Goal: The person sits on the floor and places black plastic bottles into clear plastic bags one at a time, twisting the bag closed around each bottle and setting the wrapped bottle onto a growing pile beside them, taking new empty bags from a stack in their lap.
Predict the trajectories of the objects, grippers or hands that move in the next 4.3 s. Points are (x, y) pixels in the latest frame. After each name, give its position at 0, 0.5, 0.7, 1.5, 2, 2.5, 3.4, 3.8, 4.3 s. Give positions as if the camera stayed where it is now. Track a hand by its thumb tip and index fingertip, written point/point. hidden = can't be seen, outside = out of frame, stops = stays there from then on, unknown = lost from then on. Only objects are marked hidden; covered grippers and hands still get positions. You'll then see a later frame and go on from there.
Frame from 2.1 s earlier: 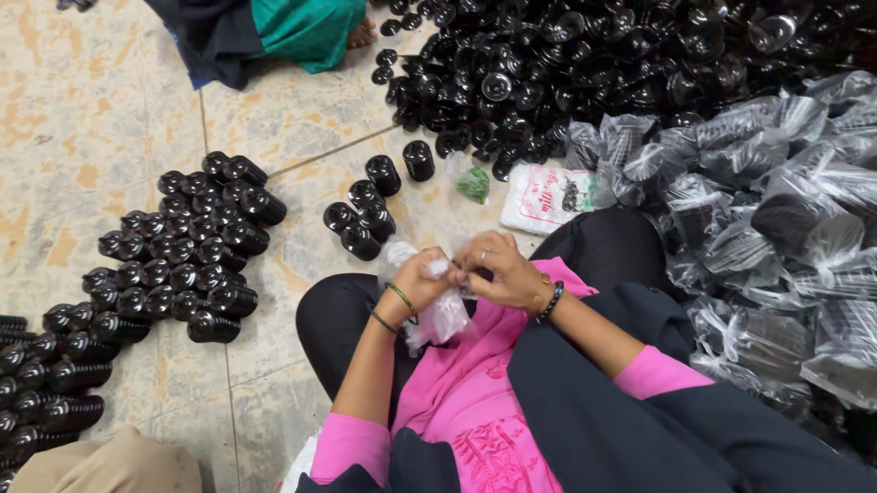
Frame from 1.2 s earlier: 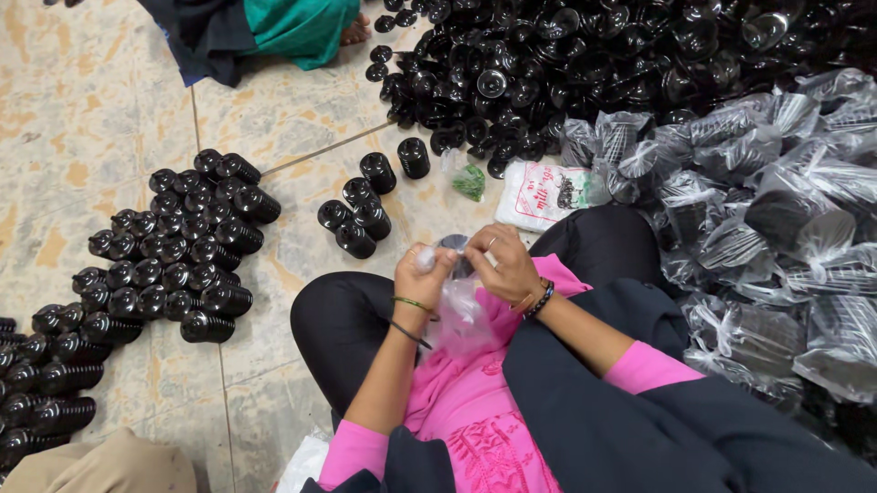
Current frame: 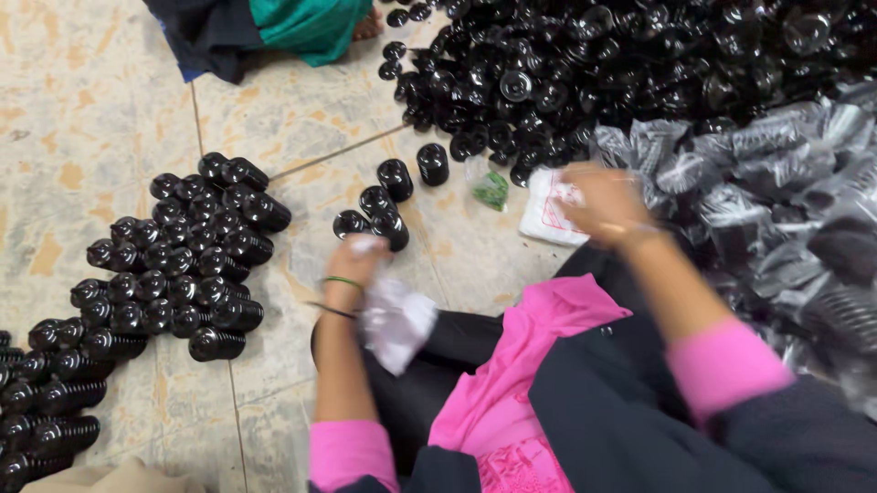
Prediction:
bunch of clear plastic bags: (395, 318) (463, 303) (465, 291) (489, 305) (490, 315) (492, 323) (496, 327) (489, 319) (489, 328)
black ribbed plastic stack: (433, 164) (430, 174) (464, 231) (494, 254) stops
left hand: (379, 247)/(378, 246) (433, 234)/(441, 242) (445, 242)/(448, 245) (473, 256)/(467, 270) (468, 264)/(461, 256) (469, 266)/(467, 267) (475, 278)/(459, 287) (467, 276)/(455, 276) (465, 277)/(456, 279)
right hand: (559, 205)/(567, 182) (431, 184)/(417, 164) (460, 236)/(455, 224) (500, 249)/(496, 254) (499, 250)/(491, 245) (502, 246)/(498, 255) (496, 260)/(492, 261) (499, 262)/(493, 257) (496, 258)/(498, 264)

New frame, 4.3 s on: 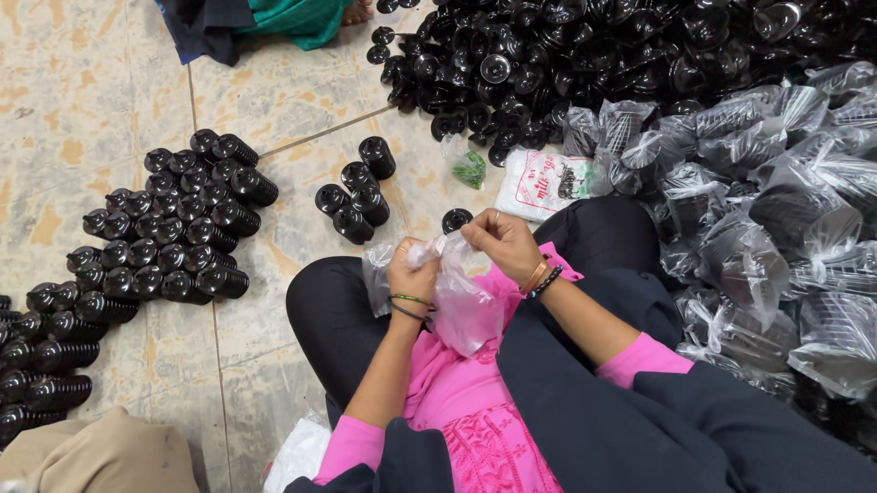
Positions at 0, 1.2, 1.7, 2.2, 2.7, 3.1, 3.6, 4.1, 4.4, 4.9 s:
bunch of clear plastic bags: (459, 299) (425, 374) (447, 282) (453, 278) (430, 290) (452, 293) (432, 302) (439, 335) (442, 328) (436, 342)
black ribbed plastic stack: (456, 220) (456, 220) (456, 220) (456, 207) (457, 225) (446, 245) (457, 254) (487, 289) (458, 248) (456, 267)
clear plastic bag: hidden (468, 333) (453, 236) (456, 228) (456, 238) (449, 251) (453, 246) (483, 284) (456, 251) (455, 265)
left hand: (438, 249)/(429, 251) (427, 304)/(422, 329) (436, 232)/(435, 231) (443, 217)/(436, 225) (431, 216)/(433, 222) (433, 218)/(436, 227) (422, 222)/(424, 232) (463, 260)/(455, 263) (452, 255)/(444, 257) (450, 278)/(439, 280)
right hand: (466, 230)/(469, 236) (499, 298)/(488, 302) (461, 208)/(471, 215) (463, 222)/(463, 213) (464, 202)/(464, 206) (468, 258)/(470, 254) (481, 231)/(488, 229) (477, 237)/(479, 234) (466, 236)/(466, 235) (462, 290)/(444, 247)

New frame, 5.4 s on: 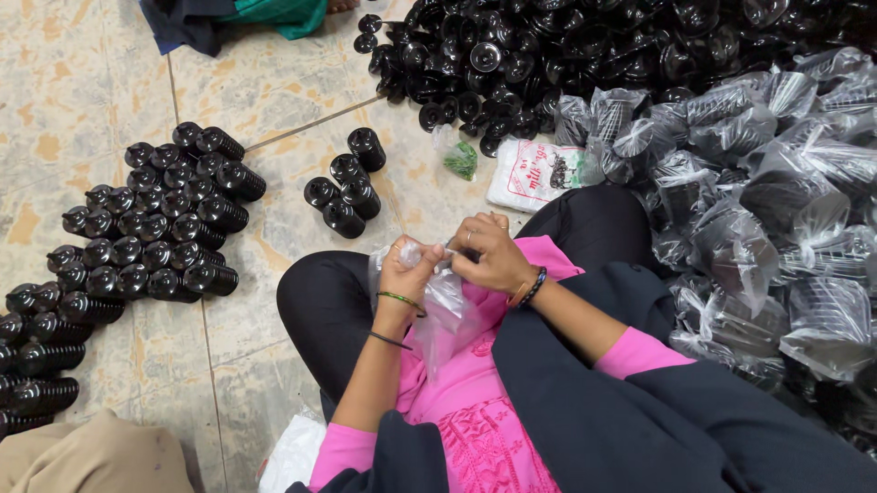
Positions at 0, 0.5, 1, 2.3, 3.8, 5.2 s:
bunch of clear plastic bags: (436, 315) (425, 323) (443, 317) (443, 311) (451, 310) (448, 289)
black ribbed plastic stack: (459, 271) (471, 278) (468, 260) (471, 260) (471, 253) hidden
clear plastic bag: (456, 268) (468, 274) (464, 261) (470, 257) (468, 253) hidden
left hand: (441, 248)/(428, 254) (453, 255)/(440, 254) (449, 259)/(440, 260) (463, 241)/(450, 241) (441, 240)/(436, 241) (421, 223)/(430, 225)
right hand: (457, 259)/(460, 254) (465, 261)/(468, 262) (457, 257)/(458, 254) (470, 229)/(470, 224) (458, 243)/(461, 238) (396, 165)/(392, 133)

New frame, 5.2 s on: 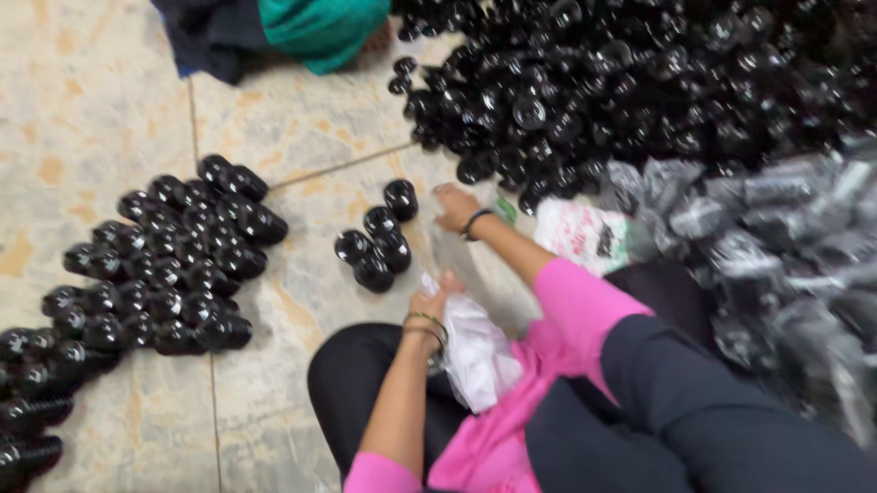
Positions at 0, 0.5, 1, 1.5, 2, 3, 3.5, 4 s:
bunch of clear plastic bags: (476, 349) (482, 329) (485, 346) (491, 355) (464, 438) (475, 306) (425, 318) (465, 377)
black ribbed plastic stack: (400, 199) (461, 251) (487, 273) (487, 273) (487, 273) (482, 262) (489, 281) (504, 313)
clear plastic bag: hidden hidden hidden hidden (506, 393) (482, 266) (485, 280) (498, 309)
left hand: (450, 277)/(458, 278) (421, 263)/(447, 261) (463, 279)/(463, 270) (468, 297)/(466, 300) (468, 355)/(455, 382) (452, 231)/(460, 239) (461, 295)/(448, 298) (482, 294)/(485, 303)
right hand: (428, 216)/(425, 182) (464, 265)/(453, 232) (487, 289)/(482, 281) (497, 284)/(494, 291) (524, 335)/(522, 342) (478, 260)/(480, 244) (521, 278)/(535, 278) (505, 302)/(507, 297)

